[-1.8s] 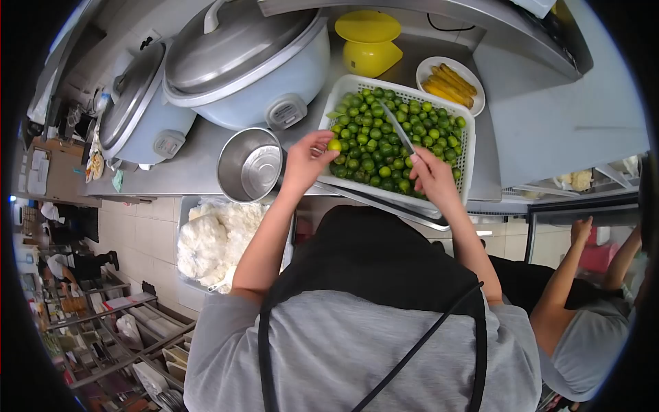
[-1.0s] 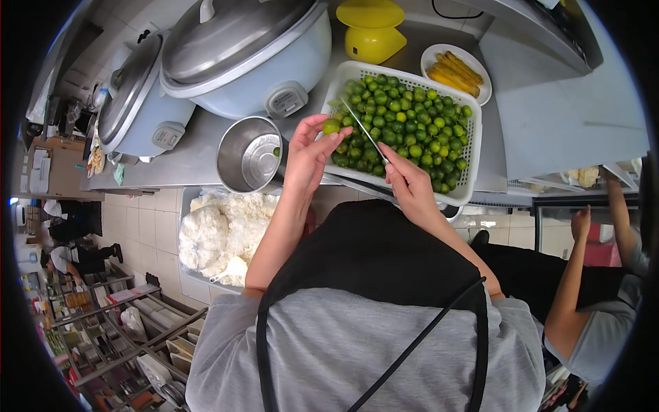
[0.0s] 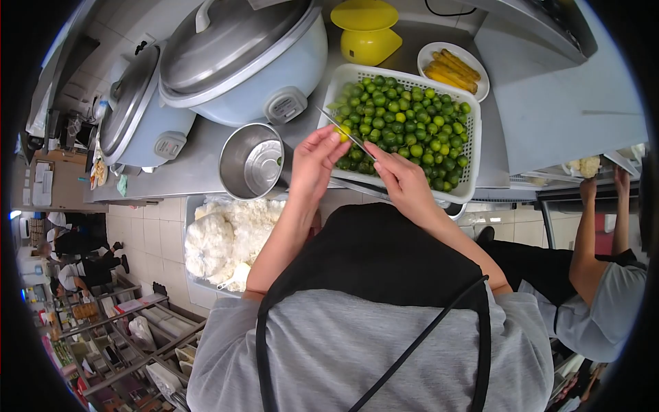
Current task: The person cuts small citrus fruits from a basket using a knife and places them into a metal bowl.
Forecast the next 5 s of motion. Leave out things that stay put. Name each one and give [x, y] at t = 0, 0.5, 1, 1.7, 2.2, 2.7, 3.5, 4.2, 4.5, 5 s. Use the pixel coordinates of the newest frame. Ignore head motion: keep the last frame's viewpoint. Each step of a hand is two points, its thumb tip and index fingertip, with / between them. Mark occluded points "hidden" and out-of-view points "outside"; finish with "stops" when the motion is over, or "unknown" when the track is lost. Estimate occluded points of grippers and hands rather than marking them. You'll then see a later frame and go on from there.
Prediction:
small kitchen knife: [352, 138] [390, 130] [389, 131] [390, 131] [367, 141] [380, 122] [367, 145] [400, 126] [383, 136] [362, 143]
small green lime: hidden hidden hidden [363, 128] [342, 122] [379, 151] [349, 133] [260, 153] stops
left hand: [335, 136]/[336, 125] [346, 139]/[347, 127] [361, 153]/[357, 143] [352, 134]/[360, 120] [341, 127]/[341, 116] [377, 166]/[380, 148] [342, 137]/[346, 129] [336, 135]/[339, 121] [342, 132]/[342, 119] [344, 138]/[340, 124]
right hand: [380, 167]/[370, 145] [410, 163]/[406, 142] [405, 162]/[401, 145] [408, 164]/[404, 144] [392, 171]/[385, 151] [397, 153]/[393, 134] [393, 173]/[386, 153] [413, 159]/[408, 141] [408, 170]/[401, 149] [388, 173]/[379, 151]

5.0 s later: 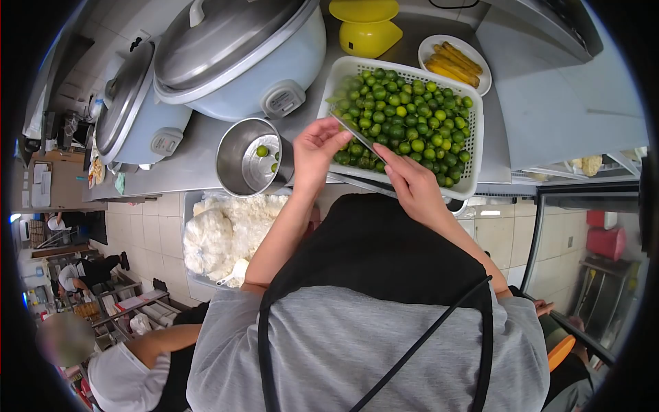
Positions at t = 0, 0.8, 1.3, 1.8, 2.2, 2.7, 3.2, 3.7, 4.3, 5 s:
small kitchen knife: [362, 139] [389, 127] [369, 138] [358, 132] [359, 141] [356, 135] [390, 133] [396, 123] [365, 138] [379, 130]
small green lime: [343, 125] [252, 176] hidden hidden hidden hidden hidden hidden hidden hidden
small green lime: hidden hidden [334, 120] [337, 131] [321, 115] [335, 126] [296, 149] [259, 172] stops
small green lime: hidden hidden hidden hidden hidden hidden hidden hidden [341, 121] [360, 132]
left hand: [344, 133]/[339, 119] [337, 132]/[344, 119] [340, 130]/[343, 117] [349, 136]/[347, 124] [333, 124]/[327, 111] [347, 134]/[342, 127] [263, 133]/[256, 123] [344, 128]/[344, 110] [338, 124]/[338, 113] [357, 141]/[355, 126]
right hand: [389, 169]/[379, 146] [410, 155]/[404, 135] [394, 165]/[388, 144] [385, 164]/[376, 142] [388, 173]/[377, 151] [381, 161]/[372, 141] [411, 159]/[405, 141] [417, 154]/[413, 134] [393, 167]/[384, 145] [402, 159]/[396, 137]

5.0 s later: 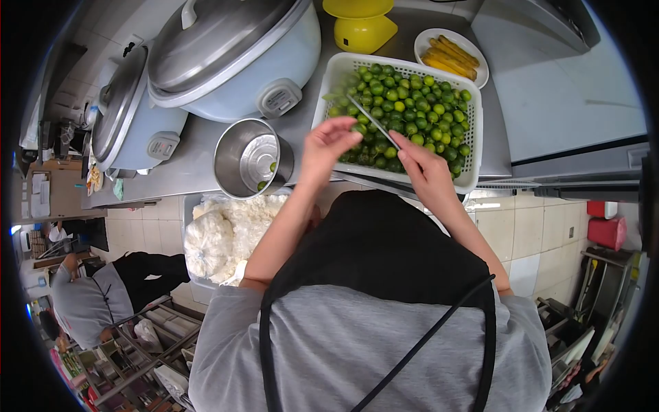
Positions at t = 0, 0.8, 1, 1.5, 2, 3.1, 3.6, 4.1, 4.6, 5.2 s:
small kitchen knife: [378, 126] [380, 135] [397, 117] [406, 117] [366, 136] [367, 141] [397, 125] [390, 128] [371, 136] [377, 144]
small green lime: [358, 129] [285, 124] hidden hidden hidden hidden hidden hidden hidden hidden
small green lime: hidden hidden hidden [349, 105] [340, 116] [334, 120] [271, 171] stops
left hand: [356, 138]/[354, 122] [283, 127]/[280, 120] [288, 130]/[284, 114] [339, 114]/[338, 97] [337, 123]/[332, 109] [322, 123]/[324, 112] [334, 129]/[340, 120] [340, 122]/[344, 105] [344, 124]/[340, 110] [350, 125]/[342, 109]
right hand: [402, 154]/[396, 133] [408, 165]/[398, 141] [417, 150]/[410, 124] [423, 152]/[419, 130] [394, 170]/[384, 145] [394, 169]/[385, 148] [417, 154]/[412, 132] [413, 161]/[407, 138] [396, 166]/[389, 146] [402, 174]/[395, 154]

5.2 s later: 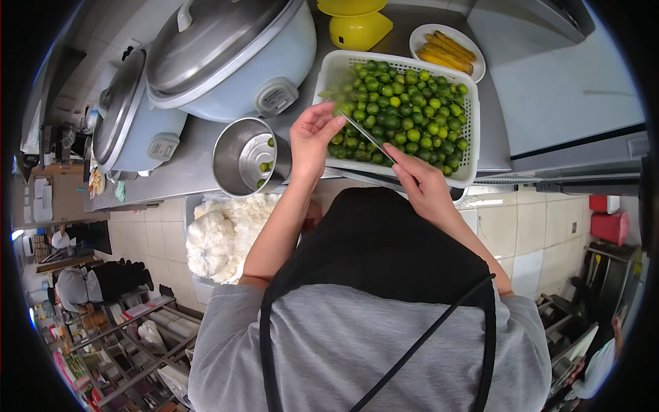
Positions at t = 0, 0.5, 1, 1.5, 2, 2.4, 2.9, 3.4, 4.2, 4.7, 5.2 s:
small kitchen knife: [371, 138] [366, 136] [391, 123] [399, 121] [391, 124] [391, 123] [364, 130] [369, 133] [390, 119] [372, 122] [370, 125]
small green lime: [341, 110] [313, 112] [254, 182] stops
small green lime: hidden hidden hidden [347, 114] [339, 115] [336, 111] [339, 109] [289, 110] [254, 166] stops
small green lime: hidden hidden hidden hidden hidden hidden hidden hidden [346, 109] [354, 118] [354, 121]
left hand: [344, 121]/[335, 105] [305, 119]/[306, 106] [340, 139]/[335, 129] [338, 121]/[346, 104] [332, 117]/[338, 100] [329, 116]/[334, 102] [346, 120]/[338, 106] [284, 115]/[283, 105] [336, 115]/[340, 99] [351, 122]/[352, 110] [349, 127]/[353, 114]
right hand: [397, 168]/[389, 147] [395, 165]/[388, 147] [411, 151]/[407, 130] [419, 152]/[415, 131] [411, 154]/[407, 134] [411, 154]/[407, 133] [393, 164]/[383, 140] [397, 161]/[389, 142] [411, 151]/[407, 129] [394, 153]/[386, 136] [392, 152]/[384, 137]

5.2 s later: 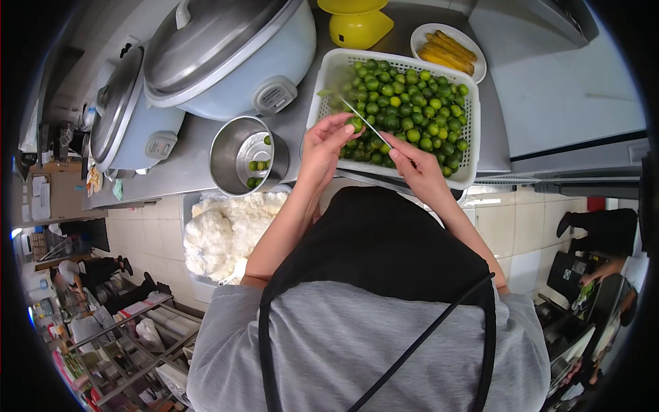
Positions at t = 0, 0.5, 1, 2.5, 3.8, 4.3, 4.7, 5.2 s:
small kitchen knife: [370, 126] [371, 121] [369, 124] [393, 118] [391, 127] [378, 130] [392, 121] [379, 134]
small green lime: [355, 124] [358, 122] [367, 129] [244, 174] hidden hidden hidden hidden
small green lime: hidden hidden hidden hidden [333, 136] [334, 127] [337, 122] [336, 121]
small green lime: hidden hidden hidden hidden [353, 135] [356, 122] [360, 116] [357, 114]
left hand: [349, 128]/[353, 115] [360, 130]/[355, 110] [365, 130]/[360, 118] [348, 123]/[349, 109] [352, 146]/[353, 129] [355, 128]/[355, 114] [359, 124]/[359, 108] [363, 121]/[355, 104]
right hand: [392, 153]/[384, 138] [392, 153]/[386, 131] [392, 155]/[386, 132] [406, 150]/[401, 138] [410, 159]/[404, 137] [399, 160]/[391, 142] [410, 155]/[406, 135] [400, 165]/[395, 142]

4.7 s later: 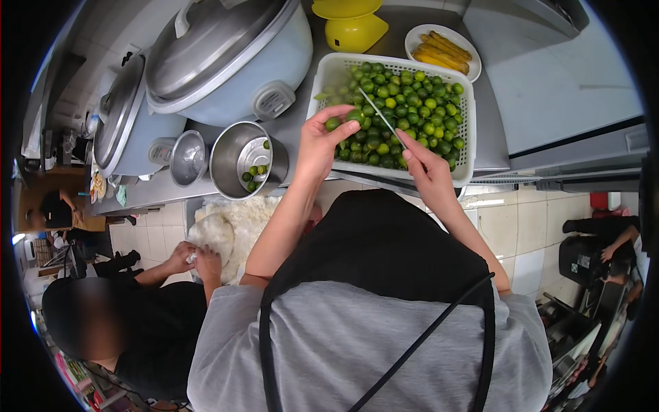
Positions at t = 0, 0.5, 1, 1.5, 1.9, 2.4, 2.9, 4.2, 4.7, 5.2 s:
small kitchen knife: [385, 121] [373, 133] [368, 140] [463, 128] [466, 143] [494, 122] [480, 94] [467, 90] [461, 104] [453, 91]
white plastic basket of limes: [393, 116] [393, 116] [393, 116] [390, 117] [395, 119] [421, 108] [426, 97] [430, 95] stops
deep metal bowl: [242, 161] [242, 161] [242, 161] [242, 161] [242, 161] [242, 161] [242, 161] [285, 144] [314, 114] [314, 114]
flat metal tray: [379, 182] [379, 182] [379, 182] [379, 182] [386, 183] [428, 171] [432, 158] stops
small green lime: [354, 116] [351, 115] [331, 118] hidden hidden hidden hidden hidden hidden hidden
left hand: [354, 125]/[353, 109] [357, 122]/[350, 105] [319, 119]/[323, 112] [293, 128]/[279, 110] [312, 124]/[309, 121] [352, 128]/[345, 122] [333, 112]/[328, 113] [252, 160]/[246, 147] [359, 90]/[360, 84] [403, 94]/[400, 80]
right hand: [405, 153]/[400, 134] [394, 163]/[389, 140] [392, 165]/[385, 144] [460, 150]/[472, 129] [465, 169]/[477, 156] [495, 139]/[501, 127] [489, 116]/[491, 101] [475, 115]/[478, 100] [467, 135]/[476, 111] [465, 126]/[464, 106]

